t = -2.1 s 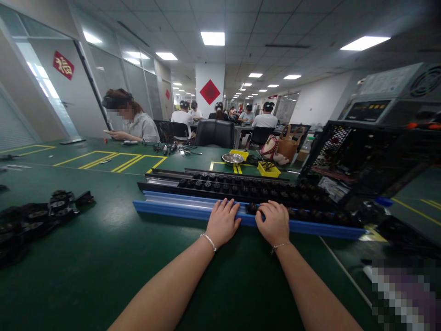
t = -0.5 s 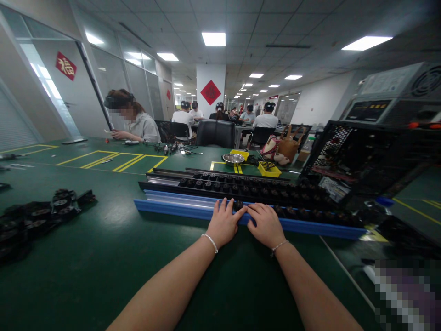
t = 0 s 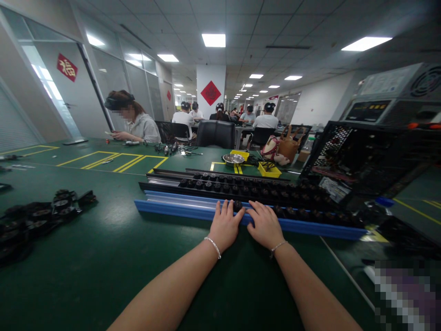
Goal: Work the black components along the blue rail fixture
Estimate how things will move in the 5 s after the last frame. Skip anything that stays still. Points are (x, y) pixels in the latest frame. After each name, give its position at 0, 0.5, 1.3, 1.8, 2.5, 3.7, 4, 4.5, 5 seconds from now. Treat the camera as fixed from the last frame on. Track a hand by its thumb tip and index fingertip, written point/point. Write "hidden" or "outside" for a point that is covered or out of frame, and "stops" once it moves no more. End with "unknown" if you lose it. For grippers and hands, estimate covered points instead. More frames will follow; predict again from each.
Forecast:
small black fan component: (237, 206) (236, 206) (232, 206) (231, 205) (225, 205) (221, 204) (219, 204) stops
left hand: (238, 223)/(244, 208) (237, 223)/(242, 208) (235, 222)/(239, 208) (234, 222)/(236, 207) (229, 221)/(231, 206) (226, 221)/(227, 204) (224, 220)/(225, 204) (223, 220)/(223, 204) (220, 220)/(221, 204)

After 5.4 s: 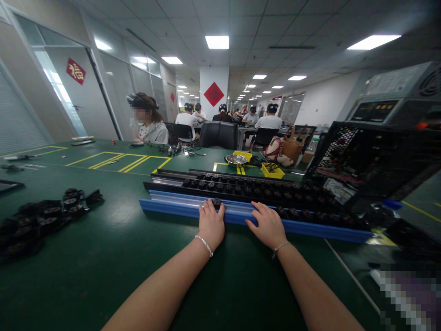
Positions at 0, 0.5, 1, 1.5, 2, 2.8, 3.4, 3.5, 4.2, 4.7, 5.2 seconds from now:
small black fan component: (216, 203) (215, 203) (215, 203) (214, 203) (213, 203) (208, 202) (207, 201) (207, 201) (203, 201) (201, 201) (200, 200)
left hand: (222, 222)/(222, 204) (222, 223)/(221, 203) (222, 224)/(220, 203) (221, 224)/(219, 203) (220, 224)/(219, 203) (216, 223)/(213, 203) (216, 222)/(212, 202) (215, 222)/(211, 202) (212, 222)/(208, 201) (211, 222)/(206, 201) (210, 222)/(204, 201)

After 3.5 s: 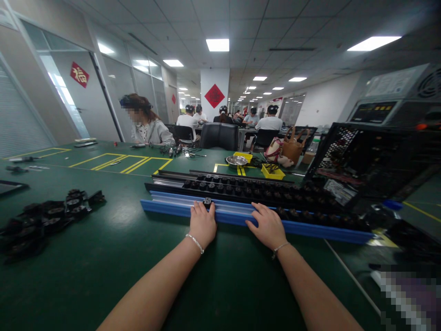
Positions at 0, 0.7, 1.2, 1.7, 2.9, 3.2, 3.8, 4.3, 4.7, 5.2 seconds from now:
small black fan component: (207, 202) (204, 202) (201, 202) (200, 201) (197, 201) (196, 201) (194, 201) (192, 200) (190, 200) (189, 200)
left hand: (215, 223)/(212, 203) (213, 222)/(209, 202) (212, 223)/(206, 202) (211, 222)/(204, 202) (208, 222)/(202, 201) (208, 221)/(201, 201) (206, 220)/(198, 201) (204, 220)/(197, 201) (202, 219)/(194, 200) (201, 219)/(193, 201)

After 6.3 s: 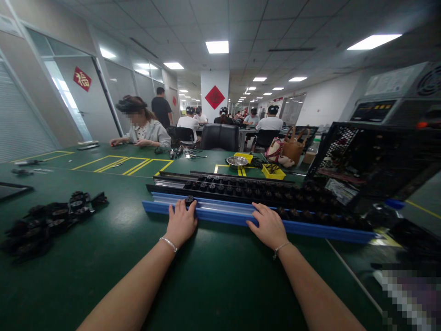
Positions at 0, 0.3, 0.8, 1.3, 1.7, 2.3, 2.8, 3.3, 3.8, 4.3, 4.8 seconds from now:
small black fan component: (189, 200) (187, 201) (184, 200) (183, 200) (181, 200) (178, 200) (177, 200) (176, 199) (174, 199) stops
left hand: (194, 217)/(194, 201) (192, 216)/(192, 201) (191, 216)/(189, 200) (196, 215)/(186, 200) (195, 212)/(185, 200) (193, 210)/(183, 199) (192, 209)/(181, 199) unknown

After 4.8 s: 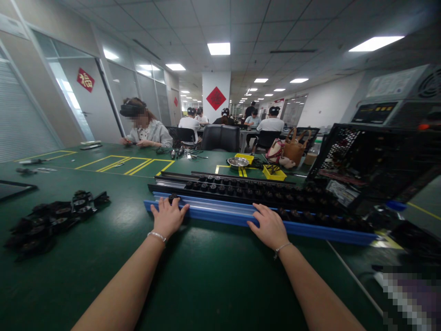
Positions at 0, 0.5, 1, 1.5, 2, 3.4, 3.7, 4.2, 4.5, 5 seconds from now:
small black fan component: (173, 199) (172, 199) (171, 199) (170, 199) (168, 198) (163, 198) (163, 198) (161, 198) stops

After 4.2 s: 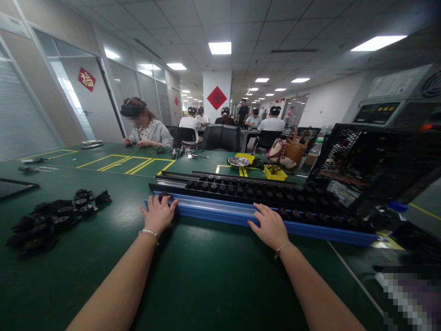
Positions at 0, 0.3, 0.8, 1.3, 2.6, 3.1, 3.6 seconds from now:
small black fan component: (162, 198) (161, 198) (159, 198) (156, 198) (153, 197) stops

